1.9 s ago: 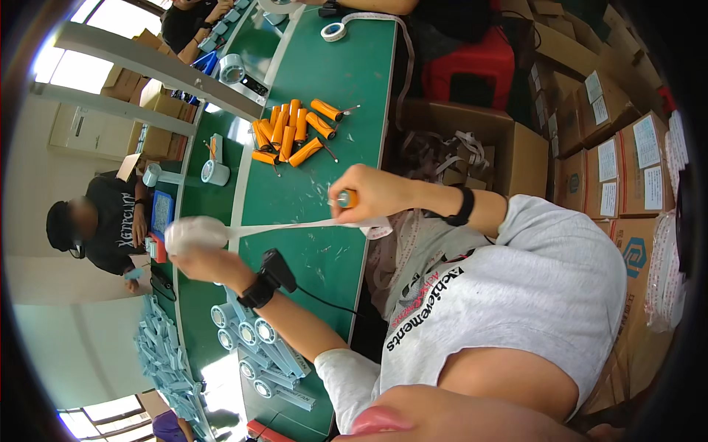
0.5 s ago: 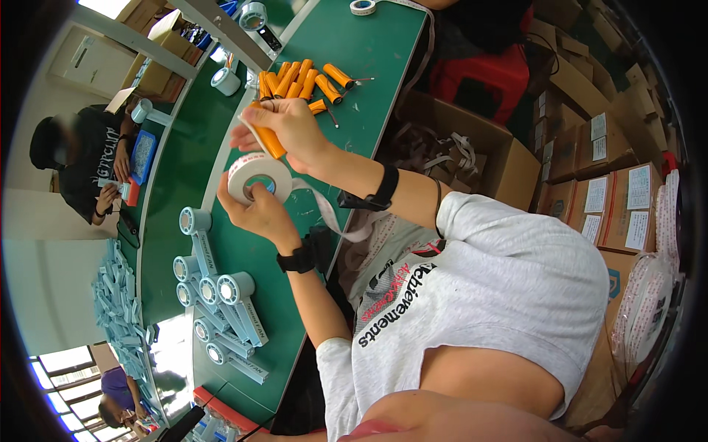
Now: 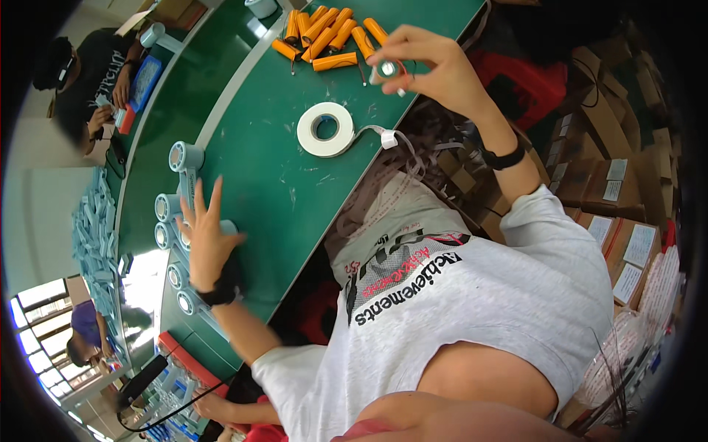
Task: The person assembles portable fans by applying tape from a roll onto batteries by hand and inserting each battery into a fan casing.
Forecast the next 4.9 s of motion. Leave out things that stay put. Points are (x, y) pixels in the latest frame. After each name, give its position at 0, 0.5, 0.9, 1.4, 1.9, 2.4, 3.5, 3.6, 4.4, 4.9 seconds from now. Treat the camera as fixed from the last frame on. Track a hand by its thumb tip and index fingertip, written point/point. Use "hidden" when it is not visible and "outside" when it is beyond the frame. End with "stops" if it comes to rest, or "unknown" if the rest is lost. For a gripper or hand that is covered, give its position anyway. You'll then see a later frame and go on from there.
white tape roll: (325, 129) (325, 129) (325, 129) (325, 129) (325, 129) (325, 129) (284, 120) (276, 116) (233, 101) (300, 133)
orange battery: (388, 71) (213, 206) hidden hidden hidden (274, 208) (257, 22) (257, 22) (257, 22) hidden
orange battery: (335, 62) (335, 62) (335, 62) (335, 62) (335, 62) (335, 62) (361, 92) (342, 91) (255, 59) (381, 8)
light blue fan casing: (229, 234) (260, 203) (265, 205) (250, 208) (253, 209) (260, 209) (233, 45) stops
left hand: (234, 238)/(217, 185) (260, 209)/(240, 186) (270, 217)/(264, 203) (258, 202)/(252, 202) (254, 203)/(250, 200) (252, 219)/(254, 189) (276, 115)/(270, 98) (263, 113)/(255, 97) (215, 99)/(210, 76) (274, 129)/(260, 111)
right hand: (384, 76)/(377, 55) (295, 198)/(283, 186) (305, 212)/(290, 208) (313, 218)/(275, 206) (309, 238)/(273, 200) (284, 224)/(269, 194) (349, 118)/(340, 100) (331, 128)/(331, 104) (248, 67)/(245, 73) outside

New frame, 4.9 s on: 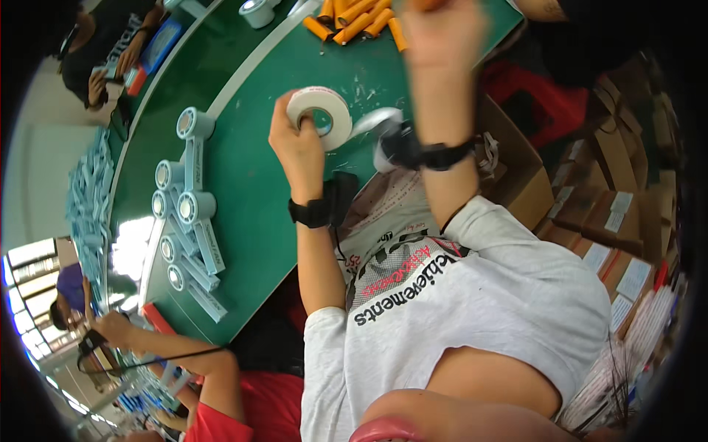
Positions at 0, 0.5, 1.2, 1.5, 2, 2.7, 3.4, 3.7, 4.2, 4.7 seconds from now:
white tape roll: (320, 117) (339, 114) stops
orange battery: (426, 4) (405, 102) (352, 146) (328, 168) (298, 196) (310, 199) (319, 201) (320, 201) (327, 204) (333, 208)
light blue fan casing: (202, 223) (205, 232) (273, 205) (277, 206) (269, 205) (260, 206) (284, 207) (286, 208) (275, 198) (283, 208)
left hand: (293, 110)/(281, 90) (216, 233)/(196, 201) (280, 216)/(275, 198) (279, 210)/(278, 204) (256, 195)/(252, 194) (255, 199)/(249, 194) (267, 204)/(259, 201) (268, 204)/(260, 201) (261, 198)/(256, 195) (261, 206)/(254, 203)
right hand: outside (404, 124)/(391, 93) (313, 214)/(298, 215) (331, 212)/(298, 214) (322, 243)/(271, 209) (306, 226)/(277, 211) (328, 218)/(295, 211) (329, 215)/(296, 210) (327, 208)/(293, 193) (312, 214)/(291, 206)

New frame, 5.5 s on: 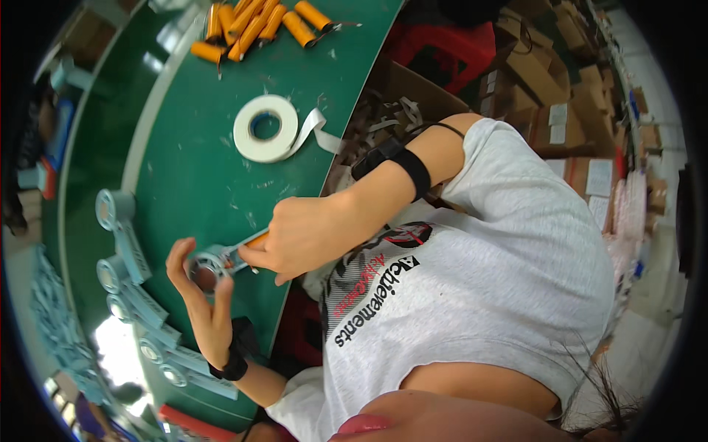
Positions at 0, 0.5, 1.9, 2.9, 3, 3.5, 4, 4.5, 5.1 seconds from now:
white tape roll: (265, 128) (265, 128) (265, 128) (227, 119) (148, 133) (84, 175) (157, 105) (262, 137) (262, 137)
orange battery: (257, 241) (134, 3) outside outside outside outside outside outside hidden
orange battery: (299, 29) (299, 29) (299, 29) (311, 53) (301, 67) (299, 101) (194, 71) outside (275, 186)
light blue fan casing: (226, 261) (117, 27) outside stops
light blue fan casing: (122, 228) (122, 228) (148, 279) (158, 305) (158, 305) (158, 305) (158, 305) (158, 305) (223, 247)
left hand: (221, 267)/(203, 251) (81, 168)/(65, 162) (163, 295)/(144, 301) (202, 126)/(194, 105) (146, 136)/(135, 114) (78, 178)/(67, 166) (146, 121)/(134, 115) (213, 153)/(156, 133) (206, 266)/(177, 241)
right hand: (290, 281)/(238, 244) (415, 26)/(282, 29) (357, 48)/(350, 45) (311, 72)/(302, 60) (273, 92)/(268, 83) (263, 102)/(254, 105) (172, 44)/(163, 64) outside (260, 181)/(246, 170)

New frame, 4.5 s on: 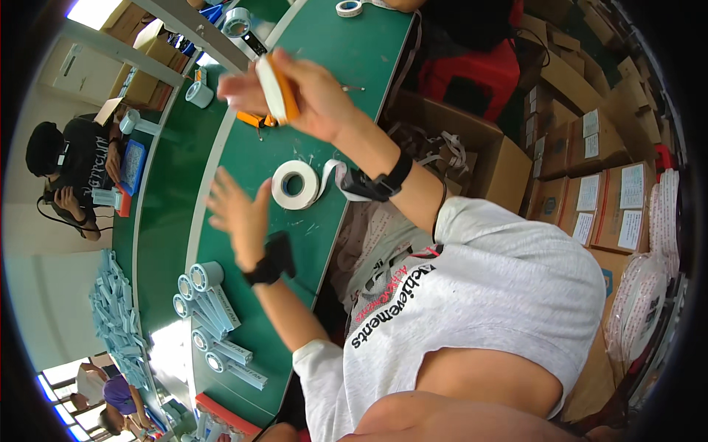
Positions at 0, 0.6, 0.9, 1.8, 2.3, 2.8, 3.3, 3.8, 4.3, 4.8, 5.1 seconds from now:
white tape roll: (294, 185) (294, 185) (294, 185) (294, 185) (294, 185) (294, 185) (294, 185) (294, 185) (259, 190) (226, 233) (245, 209)
orange battery: (282, 91) (296, 219) (288, 233) (270, 268) (269, 266) (276, 267) (251, 235) (222, 193) (193, 143) stops
orange battery: (250, 118) (250, 118) (250, 118) (250, 118) (250, 118) (250, 118) (250, 118) (279, 142) (321, 177) (344, 156) (249, 180)
light blue fan casing: (214, 291) (259, 258) (224, 272) (209, 288) (200, 295) (214, 286) (238, 273) (176, 186) (189, 156) stops
left hand: (265, 192)/(220, 175) (257, 277)/(236, 256) (265, 273)/(254, 261) (249, 262)/(245, 267) (255, 263)/(248, 262) (257, 265)/(250, 267) (246, 289)/(238, 264) (188, 195)/(169, 179) (251, 185)/(242, 174) (213, 232)/(204, 221) (229, 213)/(213, 195)
right hand: (282, 48)/(253, 64) (288, 215)/(278, 208) (278, 259)/(270, 259) (294, 264)/(263, 266) (322, 260)/(276, 256) (313, 275)/(266, 263) (278, 267)/(253, 253) (253, 127)/(248, 125) (299, 193)/(301, 177) (328, 173)/(316, 163) (245, 194)/(245, 193)

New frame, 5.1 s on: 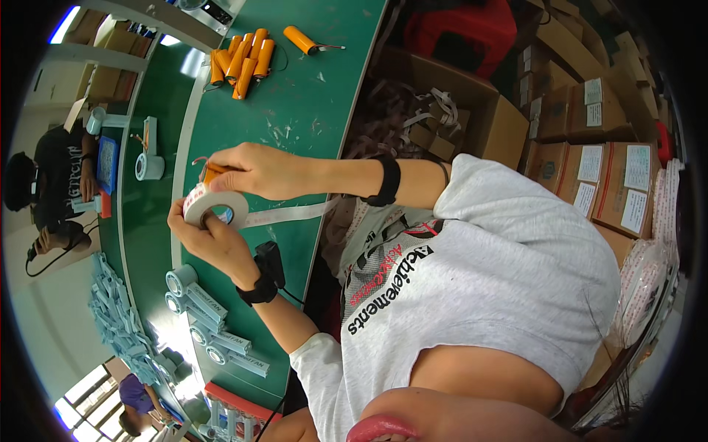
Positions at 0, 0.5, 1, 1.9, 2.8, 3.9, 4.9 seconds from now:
white tape roll: (216, 208) (254, 197) (259, 189) stops
orange battery: (216, 175) (264, 57) (256, 157) hidden hidden (271, 261) hidden
light blue fan casing: (193, 291) (193, 291) (198, 297) (250, 268) (252, 267) (253, 267) (246, 273)
left hand: (202, 210)/(181, 195) (244, 192)/(225, 170) (204, 285)/(176, 269) (262, 260)/(253, 259) (234, 260)/(231, 260) (240, 266)/(234, 264) (240, 267)/(234, 265)
right hand: (212, 191)/(214, 188) (274, 50)/(248, 54) (266, 162)/(243, 143) (302, 254)/(258, 271) (322, 260)/(265, 252) (285, 257)/(256, 263) (284, 252)/(260, 267)

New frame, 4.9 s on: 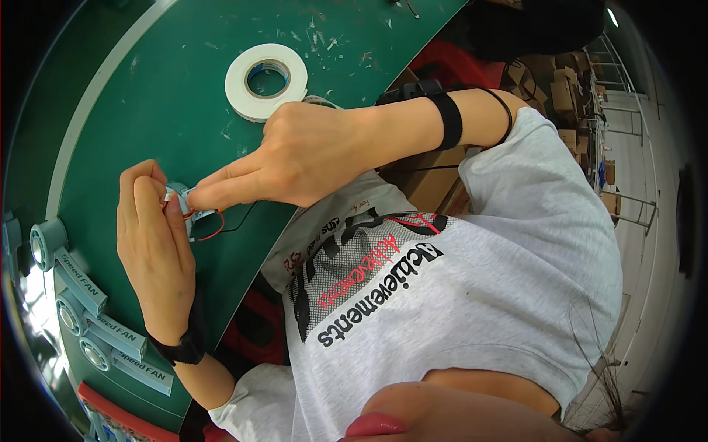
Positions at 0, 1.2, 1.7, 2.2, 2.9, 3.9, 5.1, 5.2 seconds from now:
orange battery: hidden (222, 198) (255, 192) (273, 154) (242, 184) (252, 182) (238, 185) (235, 189)
light blue fan casing: (191, 206) (190, 201) (208, 198) (221, 184) (203, 198) (197, 196) (206, 195) (203, 193)
left hand: (168, 197)/(161, 190) (166, 197)/(161, 194) (171, 201)/(161, 189) (177, 195)/(167, 187) (184, 200)/(171, 188) (184, 201)/(175, 192) unknown
right hand: (253, 192)/(209, 205) (243, 207)/(205, 207) (268, 191)/(237, 167) (294, 158)/(266, 114) (248, 196)/(202, 171) (271, 196)/(238, 161) (257, 212)/(235, 209) (252, 214)/(230, 211)

